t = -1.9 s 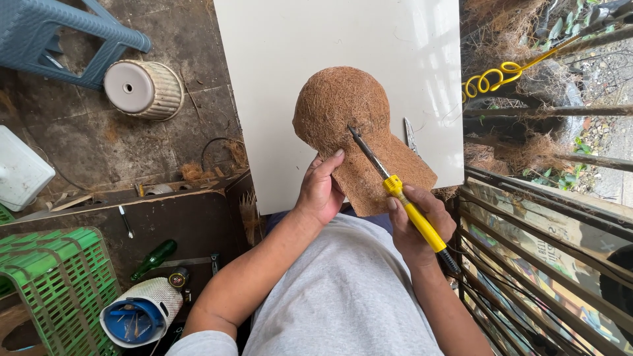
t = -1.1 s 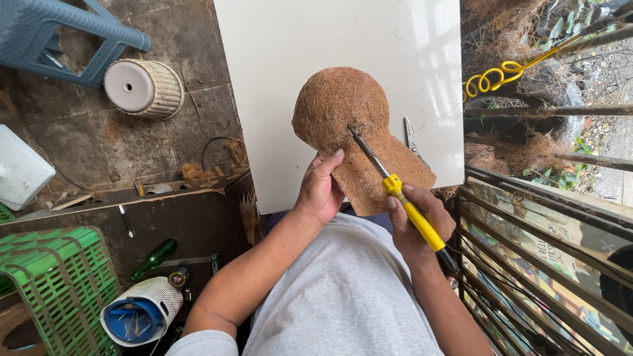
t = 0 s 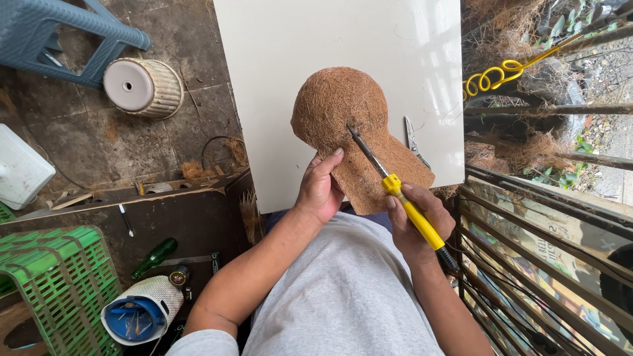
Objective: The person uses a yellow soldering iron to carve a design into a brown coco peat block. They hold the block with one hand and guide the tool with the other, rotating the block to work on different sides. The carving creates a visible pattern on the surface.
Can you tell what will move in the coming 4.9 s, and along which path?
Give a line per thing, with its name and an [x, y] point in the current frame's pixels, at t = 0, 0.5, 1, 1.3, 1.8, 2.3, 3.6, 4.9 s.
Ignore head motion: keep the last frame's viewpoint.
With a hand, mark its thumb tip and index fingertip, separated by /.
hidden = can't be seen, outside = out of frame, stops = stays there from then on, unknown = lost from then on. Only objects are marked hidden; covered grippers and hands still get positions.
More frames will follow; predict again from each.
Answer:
yellow soldering iron: [403, 197] [402, 197] [401, 197] [401, 196] [401, 196] [401, 196] [401, 196] [421, 180]
right hand: [390, 196]/[409, 186] [391, 196]/[408, 187] [391, 197]/[408, 186] [390, 197]/[407, 186] [391, 196]/[408, 186] [392, 196]/[408, 186] [392, 196]/[407, 186] [410, 180]/[420, 170]

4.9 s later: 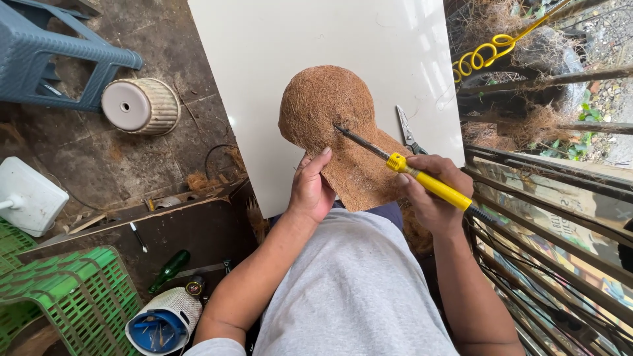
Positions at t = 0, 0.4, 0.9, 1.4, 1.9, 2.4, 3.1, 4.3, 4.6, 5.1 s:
brown coconut fiber cap: [341, 135] [344, 135] [344, 136] [345, 138] [347, 139] [348, 140] [344, 148] [318, 139] stops
yellow soldering iron: [412, 171] [420, 165] [424, 162] [427, 159] [431, 158] [433, 158] [463, 153] [464, 169] [450, 167] [445, 164]
left hand: [331, 145]/[324, 155] [335, 145]/[324, 159] [334, 146]/[328, 149] [332, 150]/[327, 153] [333, 150]/[326, 156] [331, 153]/[322, 161] [327, 154]/[341, 138] [313, 104]/[299, 111] [314, 104]/[294, 110] [311, 106]/[290, 111]
right hand: [402, 172]/[411, 160] [412, 167]/[419, 152] [413, 163]/[421, 149] [415, 161]/[423, 146] [417, 160]/[427, 145] [420, 159]/[428, 143] [459, 159]/[469, 143] [451, 176]/[467, 161] [440, 175]/[452, 160] [436, 172]/[447, 158]

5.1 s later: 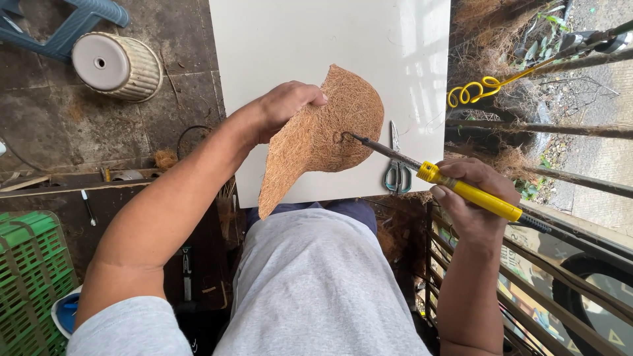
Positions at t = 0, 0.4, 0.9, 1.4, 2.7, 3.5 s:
left hand: [325, 100]/[304, 100] [324, 102]/[304, 104] [312, 106]/[321, 114] [312, 110]/[322, 116] [314, 115]/[306, 113] [303, 112]/[289, 124]
right hand: [435, 186]/[446, 175] [432, 183]/[443, 175] [428, 184]/[438, 172] [427, 184]/[436, 174] [420, 183]/[428, 173] [421, 185]/[430, 180]

